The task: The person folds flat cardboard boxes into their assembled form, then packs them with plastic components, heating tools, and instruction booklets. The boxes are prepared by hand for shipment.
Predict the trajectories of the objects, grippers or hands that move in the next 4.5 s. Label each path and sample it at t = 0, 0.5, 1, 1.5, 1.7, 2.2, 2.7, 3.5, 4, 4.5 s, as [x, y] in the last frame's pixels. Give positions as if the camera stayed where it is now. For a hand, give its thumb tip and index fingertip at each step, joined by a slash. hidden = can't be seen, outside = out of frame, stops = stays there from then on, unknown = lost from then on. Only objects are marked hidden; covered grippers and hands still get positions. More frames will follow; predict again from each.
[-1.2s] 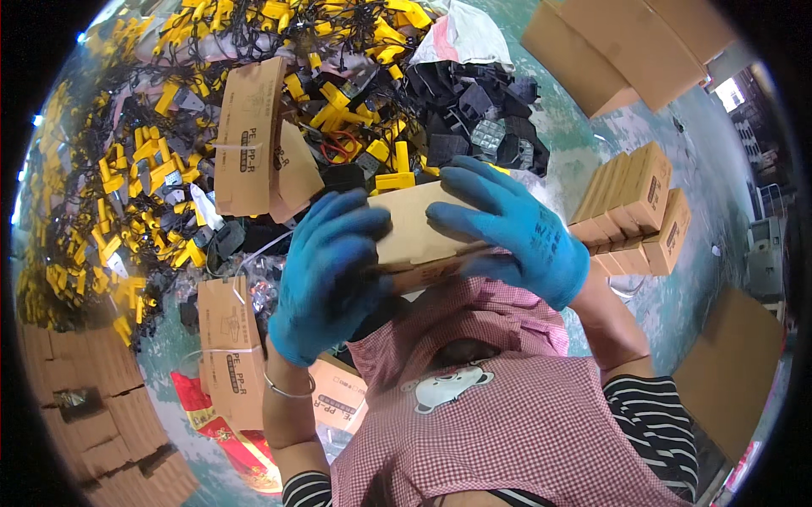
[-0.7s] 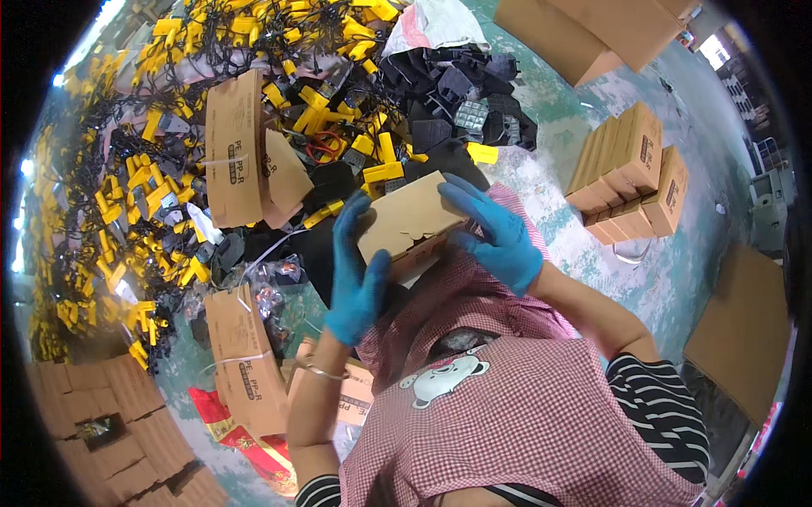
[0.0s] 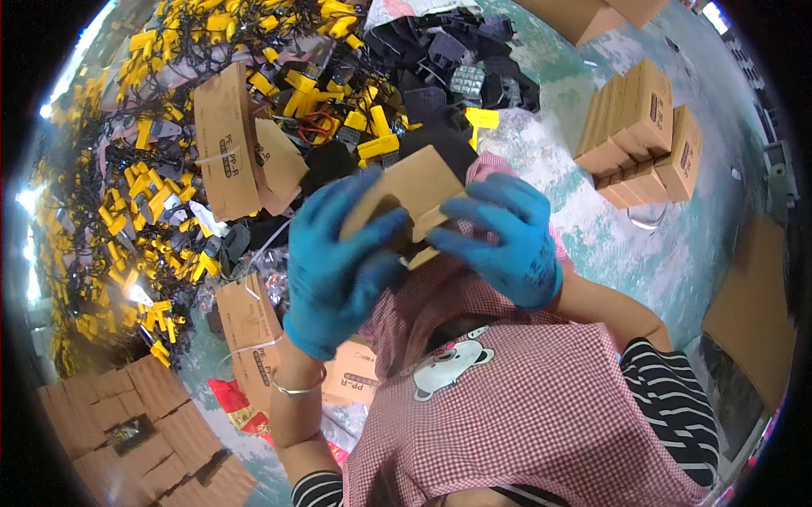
small brown cardboard box: [406, 207] [384, 207] [396, 186] [386, 183] [391, 184] [399, 178] [388, 181] [392, 190] [375, 191] [386, 191]
left hand: [394, 240]/[397, 196] [338, 225]/[302, 187] [300, 223]/[312, 193] [347, 197]/[341, 163] [369, 206]/[366, 168] [398, 196]/[347, 153] [362, 198]/[327, 156] [392, 253]/[354, 237] [360, 250]/[324, 240] [380, 255]/[338, 241]
right hand: [465, 240]/[439, 224] [459, 220]/[443, 183] [462, 159]/[449, 124] [464, 194]/[437, 166] [451, 216]/[432, 186] [441, 204]/[437, 177] [417, 216]/[410, 186] [448, 213]/[429, 196] [451, 189]/[438, 150] [451, 240]/[411, 214]

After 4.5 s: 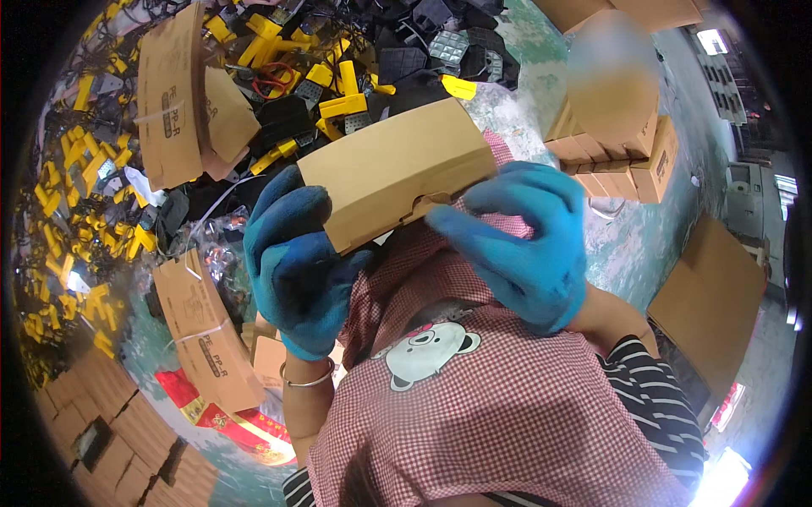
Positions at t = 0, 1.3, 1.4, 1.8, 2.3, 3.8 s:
left hand: [379, 252]/[329, 237] [407, 238]/[365, 190] [418, 229]/[380, 171] [407, 230]/[378, 182] [430, 229]/[392, 165] [403, 240]/[384, 179]
right hand: [466, 238]/[435, 208] [458, 240]/[437, 204] [453, 251]/[429, 202] [489, 239]/[456, 189] [449, 235]/[432, 208] [450, 205]/[419, 153]

